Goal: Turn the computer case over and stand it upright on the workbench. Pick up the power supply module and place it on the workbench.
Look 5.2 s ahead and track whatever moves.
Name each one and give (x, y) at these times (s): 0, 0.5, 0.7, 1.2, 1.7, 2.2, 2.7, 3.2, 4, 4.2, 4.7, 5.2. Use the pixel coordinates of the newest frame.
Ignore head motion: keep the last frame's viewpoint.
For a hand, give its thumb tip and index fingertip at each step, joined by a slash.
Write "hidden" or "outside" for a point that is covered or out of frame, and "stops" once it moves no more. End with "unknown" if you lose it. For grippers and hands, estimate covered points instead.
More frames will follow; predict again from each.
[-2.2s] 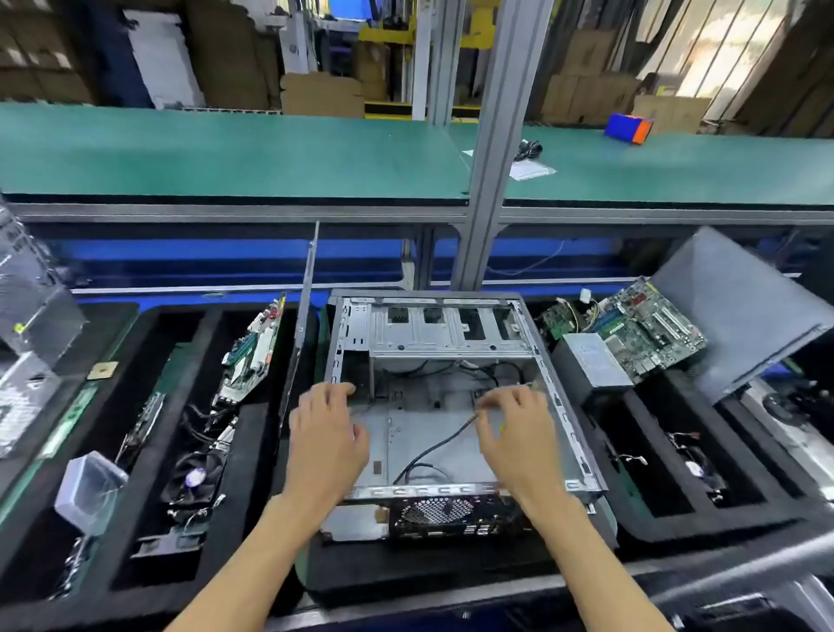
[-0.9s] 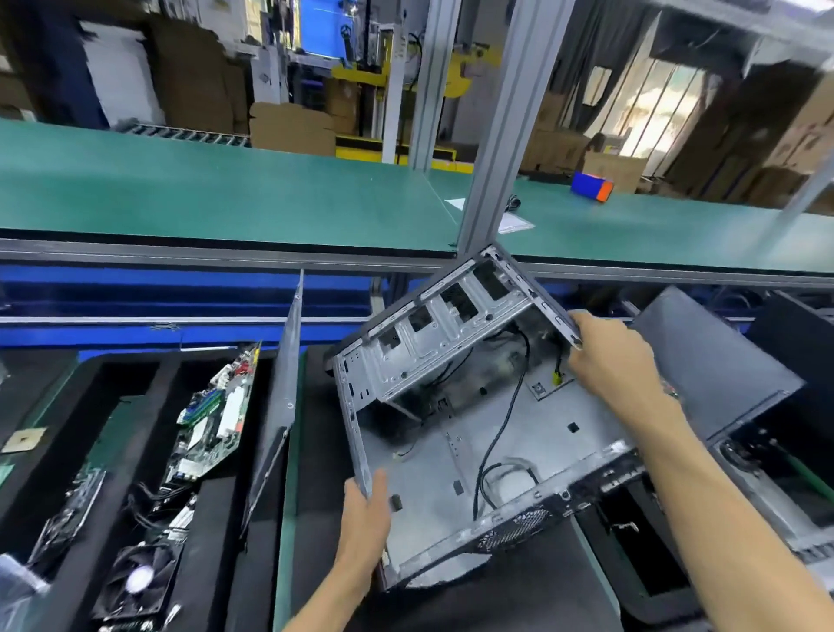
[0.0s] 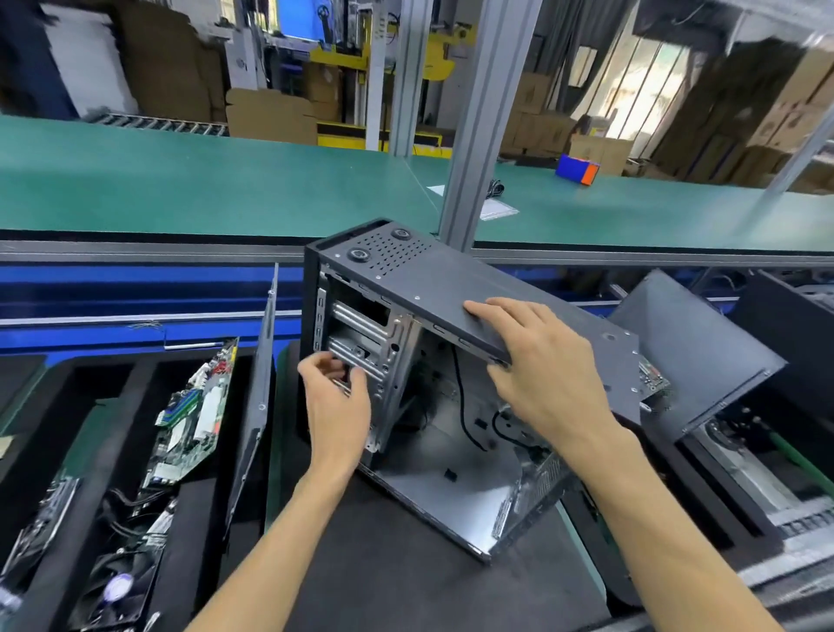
black open computer case: (469, 384) (457, 387) (455, 385) (448, 385) (442, 362) (431, 321) (423, 297) (424, 296) (409, 304) stops
left hand: (355, 365)/(336, 355) (338, 347)/(294, 310) (334, 341)/(293, 306) (319, 342)/(302, 319) (311, 349)/(289, 329) (310, 343)/(296, 320) (319, 314)/(304, 293) (318, 325)/(301, 307) (416, 405)/(425, 396) (449, 427)/(459, 423) (451, 427)/(458, 424) (500, 422)/(507, 418)
right hand: (495, 364)/(473, 303) (464, 366)/(472, 331) (560, 397)/(554, 452) (536, 488)/(583, 471) (553, 426)/(561, 413) (531, 354)/(528, 351) (512, 324)/(511, 327) (514, 332)/(511, 331) (531, 411)/(534, 398) (547, 434)/(544, 423) (549, 431)/(595, 417) (555, 432)/(593, 415)

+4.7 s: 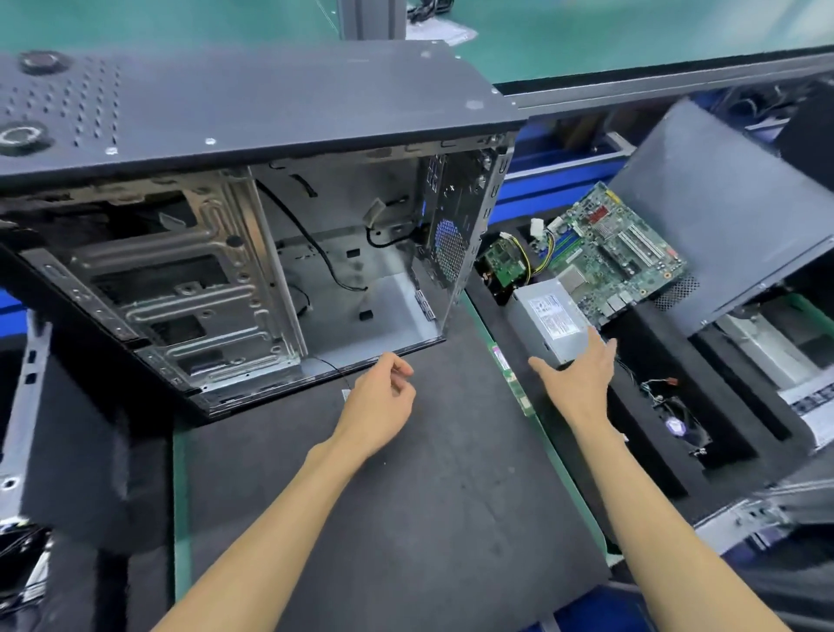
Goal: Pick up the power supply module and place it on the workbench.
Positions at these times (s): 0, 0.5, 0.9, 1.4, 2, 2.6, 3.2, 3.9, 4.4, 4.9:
gray metal power supply module: (550, 323) (555, 320) (575, 319) (560, 323) (513, 406) (410, 485) (309, 501) (331, 460) (321, 473) (321, 473)
left hand: (401, 382)/(410, 376) (465, 366)/(474, 359) (464, 363)/(476, 358) (459, 371)/(463, 352) (428, 385)/(406, 363) (364, 432)/(368, 406) (261, 584)/(222, 470) (285, 552)/(250, 447) (253, 506)/(218, 422) outside
right hand: (532, 358)/(591, 330) (541, 358)/(589, 329) (558, 354)/(614, 318) (558, 356)/(621, 308) (548, 416)/(582, 356) (479, 479)/(459, 427) (343, 514)/(317, 408) (347, 432)/(343, 404) (301, 444)/(284, 425) (184, 602)/outside

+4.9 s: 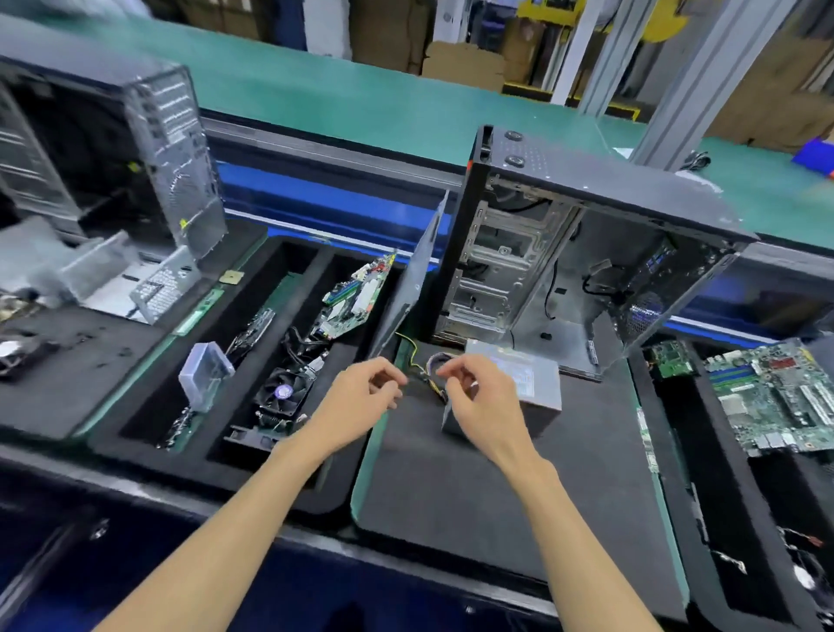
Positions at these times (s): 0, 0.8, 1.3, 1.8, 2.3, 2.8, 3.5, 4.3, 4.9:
yellow and green screwdriver: hidden outside outside outside outside outside outside (287, 449) (394, 450)
left hand: (389, 387)/(403, 389) outside outside outside outside outside outside (255, 417)/(263, 421) (361, 402)/(372, 404)
right hand: (452, 381)/(436, 378) outside outside outside outside outside outside (277, 450)/(283, 467) (387, 445)/(404, 455)

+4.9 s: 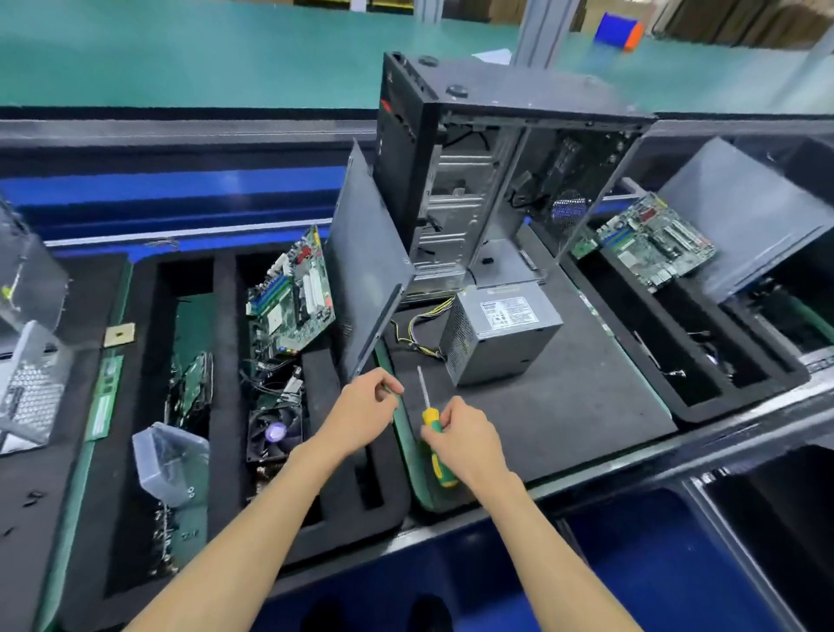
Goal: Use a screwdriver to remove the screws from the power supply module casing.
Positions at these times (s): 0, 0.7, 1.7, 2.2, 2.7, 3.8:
gray metal power supply module: (500, 332) (500, 332) (492, 379) (436, 417) (383, 436) (430, 402)
yellow and green screwdriver: (434, 427) (496, 403) (586, 384) (521, 377) (457, 408) (498, 438)
left hand: (387, 401)/(400, 397) (459, 364)/(434, 333) (507, 381)/(458, 327) (418, 374)/(392, 353) (347, 390)/(353, 408) (428, 453)/(397, 363)
right hand: (425, 426)/(447, 426) (482, 400)/(496, 423) (568, 373)/(560, 378) (517, 344)/(501, 376) (423, 384)/(438, 409) (443, 400)/(428, 424)

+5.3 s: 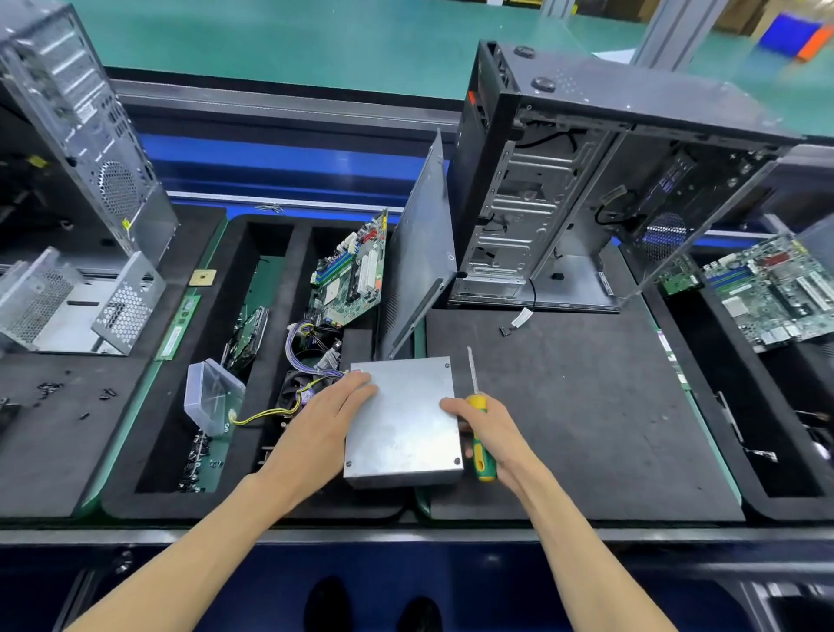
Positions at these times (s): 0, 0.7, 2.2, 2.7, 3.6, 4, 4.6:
yellow and green screwdriver: (480, 420) (484, 396) (322, 312) (334, 311) (344, 314) (354, 324) (352, 315)
left hand: (324, 429)/(367, 385) (343, 380)/(342, 360) (342, 354)/(347, 357) (350, 352)/(356, 352) (354, 354)/(359, 353) (358, 357)/(356, 355) (366, 349)/(353, 361)
right hand: (437, 404)/(462, 414) (469, 367)/(475, 386) (402, 362)/(383, 362) (396, 363)/(380, 363) stops

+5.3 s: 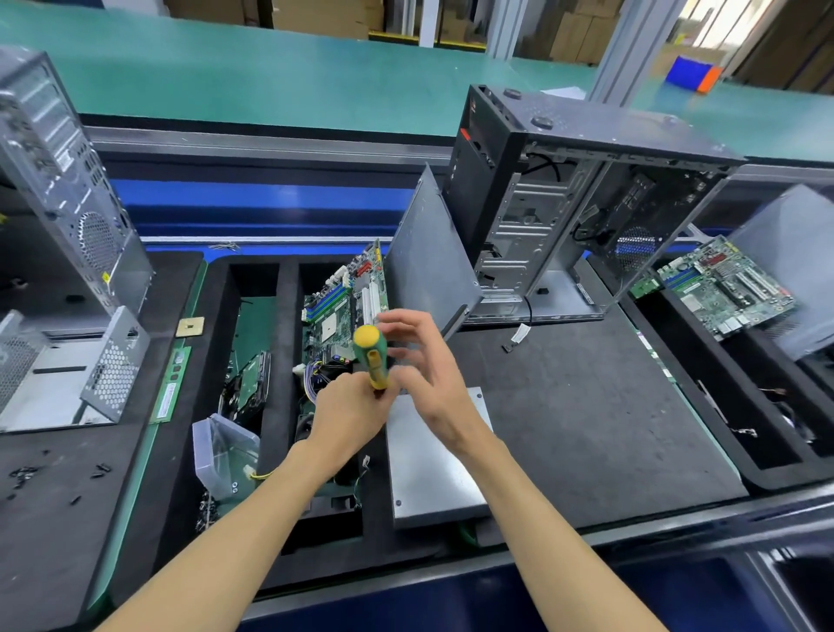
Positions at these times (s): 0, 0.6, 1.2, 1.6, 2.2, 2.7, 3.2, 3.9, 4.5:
yellow and green screwdriver: (375, 364) (392, 352) (390, 350) (388, 353) (380, 351) (372, 358) (379, 354) (388, 351) (389, 352)
left hand: (393, 375)/(375, 398) (393, 390)/(392, 395) (392, 393)/(384, 397) (389, 390)/(390, 395) (389, 393)/(379, 394) (393, 388)/(380, 399) (395, 390)/(381, 398) (389, 406)/(387, 405) (384, 406)/(389, 408)
right hand: (387, 368)/(376, 324) (375, 316)/(379, 310) (383, 306)/(371, 304) (370, 302)/(376, 306) (372, 310)/(359, 312) (352, 311)/(358, 320) (351, 311)/(354, 325) (386, 303)/(377, 318) (395, 295)/(358, 331)

